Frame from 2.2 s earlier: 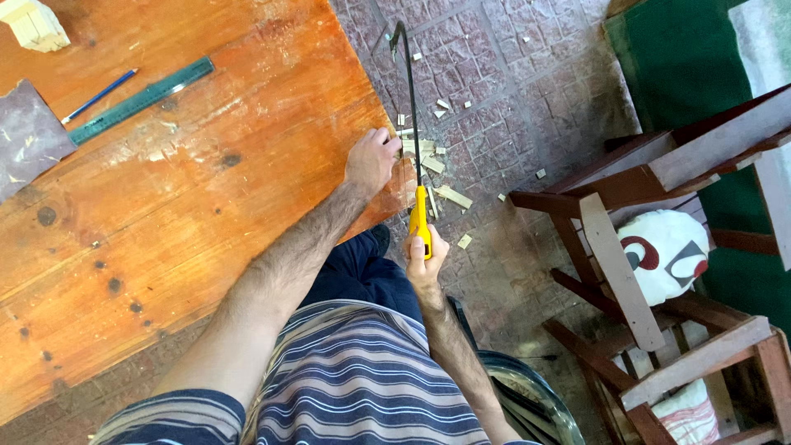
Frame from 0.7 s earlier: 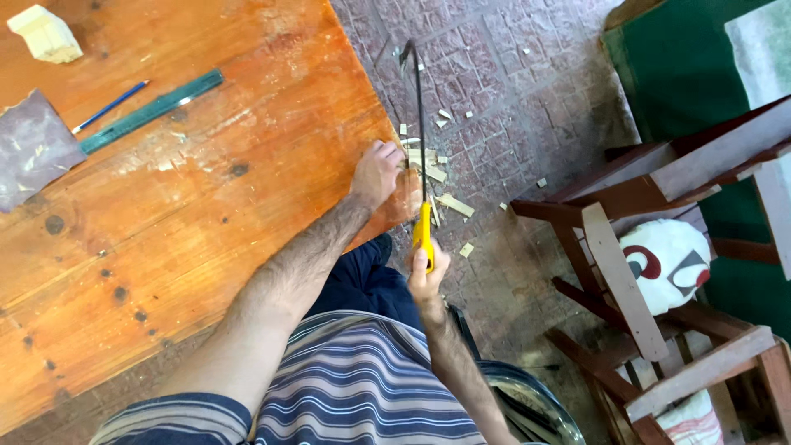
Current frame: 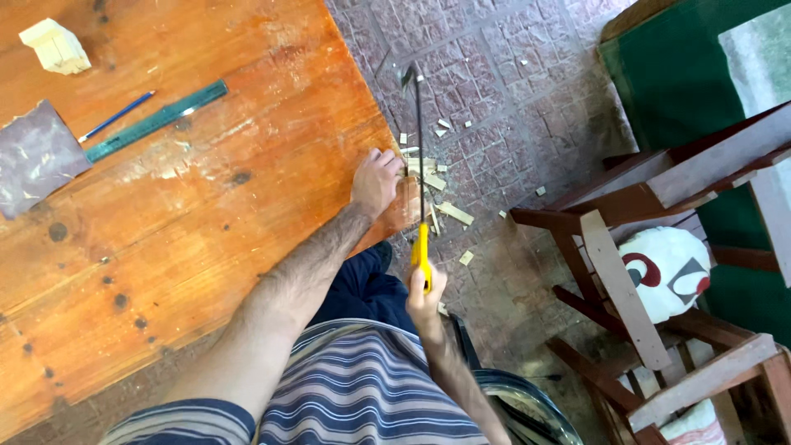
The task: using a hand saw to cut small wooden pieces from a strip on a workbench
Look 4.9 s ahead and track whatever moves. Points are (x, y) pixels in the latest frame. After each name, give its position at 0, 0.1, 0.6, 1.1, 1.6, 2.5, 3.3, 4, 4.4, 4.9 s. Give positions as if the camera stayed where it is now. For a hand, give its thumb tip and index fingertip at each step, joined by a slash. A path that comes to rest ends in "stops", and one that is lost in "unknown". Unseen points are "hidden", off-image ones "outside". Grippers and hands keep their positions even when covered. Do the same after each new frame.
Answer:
hacksaw with yellow handle: (423, 226) (425, 211) (420, 175) (428, 216) (429, 224) (418, 174) (421, 169) (421, 197) (426, 169) (425, 170)
right hand: (421, 265)/(410, 288) (431, 248)/(428, 253) (423, 213)/(412, 234) (422, 253)/(412, 277) (423, 241)/(412, 264) (420, 215)/(413, 236) (422, 207)/(415, 231) (423, 232)/(417, 243) (427, 211)/(418, 237) (426, 209)/(418, 236)

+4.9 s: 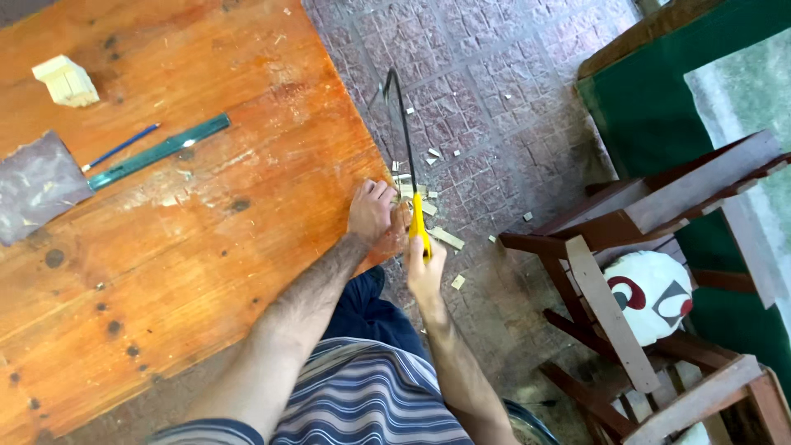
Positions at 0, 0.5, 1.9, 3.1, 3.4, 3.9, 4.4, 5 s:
hacksaw with yellow handle: (417, 198) (422, 227) (421, 194) (425, 179) (424, 177) (455, 192) (473, 208) (425, 222)
left hand: (397, 205)/(395, 198) (394, 203)/(393, 196) (395, 186)/(390, 183) (396, 190)/(393, 185) (395, 188)/(393, 184) (397, 188)/(394, 181) (395, 196)/(389, 187) (385, 197)/(387, 192)
right hand: (418, 235)/(411, 261) (422, 270)/(412, 295) (427, 239)/(444, 219) (430, 221)/(439, 208) (431, 223)/(441, 209) (450, 246)/(474, 235) (478, 251)/(460, 274) (428, 268)/(419, 284)

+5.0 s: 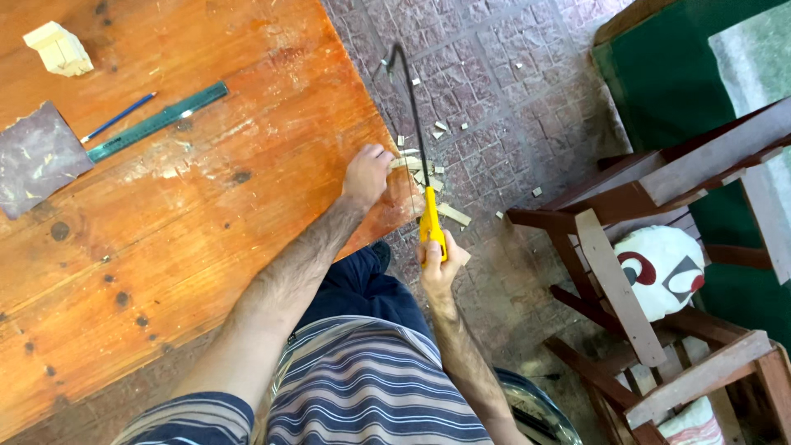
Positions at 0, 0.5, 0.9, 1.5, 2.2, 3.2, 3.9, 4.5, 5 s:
hacksaw with yellow handle: (429, 192) (420, 203) (421, 185) (418, 180) (420, 203) (419, 210) (421, 228) (416, 171) (422, 230)
right hand: (432, 239)/(422, 256) (426, 247)/(415, 263) (424, 225)/(414, 247) (419, 220)/(408, 243) (424, 247)/(413, 268) (423, 252)/(412, 265) (424, 267)/(412, 286) (420, 212)/(410, 229) (425, 271)/(411, 291)

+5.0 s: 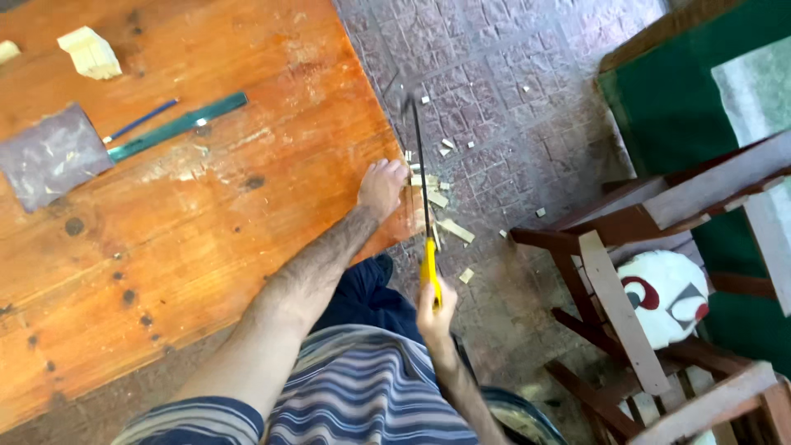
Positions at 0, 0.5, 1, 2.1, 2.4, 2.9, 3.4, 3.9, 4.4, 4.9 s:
hacksaw with yellow handle: (430, 242) (429, 200) (424, 228) (437, 201) (416, 151) (421, 147) (428, 165) (411, 145) (428, 164) (427, 154)
right hand: (431, 282)/(416, 302) (431, 240)/(423, 258) (425, 268)/(423, 289) (441, 251)/(448, 231) (415, 190)/(418, 179) (427, 178)/(428, 174) (427, 198)/(431, 192) (412, 182)/(411, 168) (430, 194)/(433, 192) (421, 185)/(425, 177)

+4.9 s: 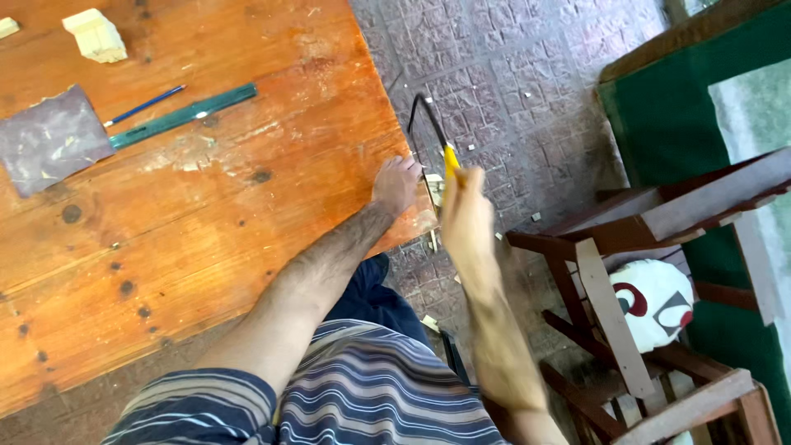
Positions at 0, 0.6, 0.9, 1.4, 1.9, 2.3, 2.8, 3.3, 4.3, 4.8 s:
hacksaw with yellow handle: (449, 152) (435, 142) (436, 138) (458, 168) (429, 133) (438, 141) (444, 164) (429, 141) (437, 142) (435, 153)
left hand: (411, 186)/(416, 175) (409, 188)/(411, 177) (409, 186)/(415, 179) (410, 191)/(413, 177) (411, 185)/(413, 179) (409, 187)/(415, 178) (410, 194)/(418, 177) (409, 189)/(414, 181) (416, 188)/(418, 179) (417, 170)/(417, 179)
right hand: (441, 183)/(445, 175) (430, 180)/(433, 170) (433, 167)/(438, 162) (456, 204)/(461, 201) (430, 166)/(433, 157) (432, 167)/(434, 162) (451, 188)/(456, 183) (429, 157)/(434, 156) (440, 164)/(444, 159) (448, 185)/(451, 181)

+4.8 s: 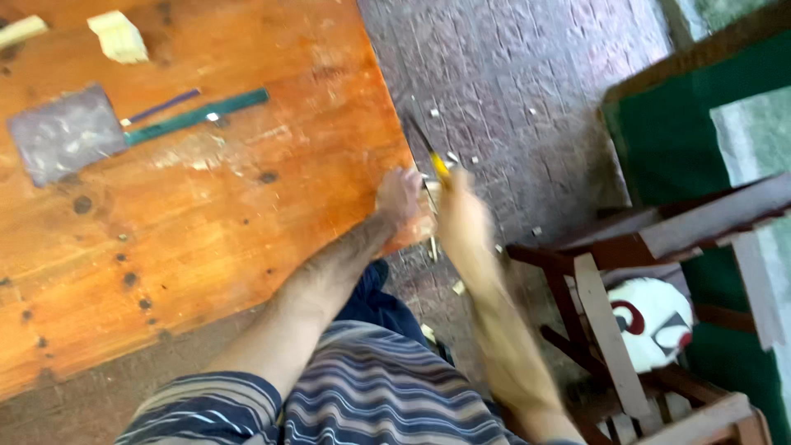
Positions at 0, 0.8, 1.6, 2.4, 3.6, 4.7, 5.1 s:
hacksaw with yellow handle: (436, 159) (437, 151) (443, 170) (430, 151) (442, 167) (499, 220) (500, 219)
small pale wooden strip: (429, 185) (427, 186) (425, 186) (422, 183) hidden (413, 202) (414, 200)
left hand: (419, 177)/(418, 186) (416, 197)/(415, 190) (409, 192)/(413, 189) (412, 198)/(414, 189) (423, 223)/(422, 211) (409, 202)/(407, 198) (404, 206)/(410, 196)
right hand: (447, 192)/(450, 188) (432, 171)/(437, 168) (458, 197)/(458, 192) (426, 178)/(429, 173) (443, 192)/(448, 183) (510, 261)/(514, 244) (510, 260)/(513, 242)

